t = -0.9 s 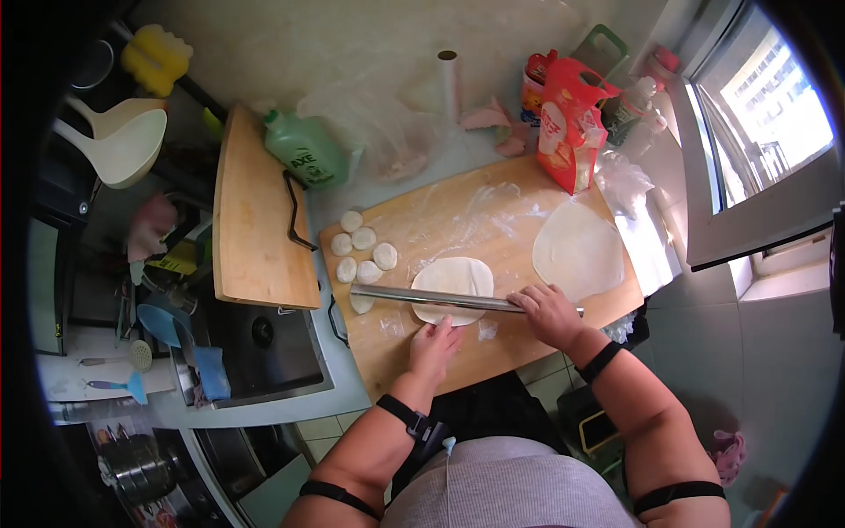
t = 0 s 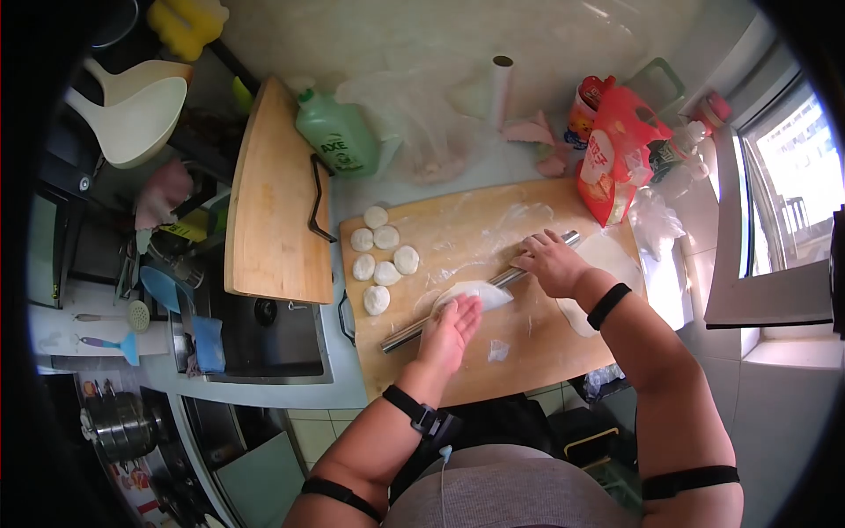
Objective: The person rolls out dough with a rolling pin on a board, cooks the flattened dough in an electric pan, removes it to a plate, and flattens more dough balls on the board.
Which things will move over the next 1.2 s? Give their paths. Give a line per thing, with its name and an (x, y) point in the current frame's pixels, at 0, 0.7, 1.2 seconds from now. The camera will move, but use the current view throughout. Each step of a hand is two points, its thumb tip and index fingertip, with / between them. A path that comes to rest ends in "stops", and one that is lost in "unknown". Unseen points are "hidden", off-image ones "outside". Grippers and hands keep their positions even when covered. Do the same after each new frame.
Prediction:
left hand: (453, 300)/(465, 296) (486, 348)/(477, 311) (474, 311)/(458, 275)
right hand: (537, 271)/(516, 261) (490, 329)/(479, 300) (466, 303)/(459, 264)

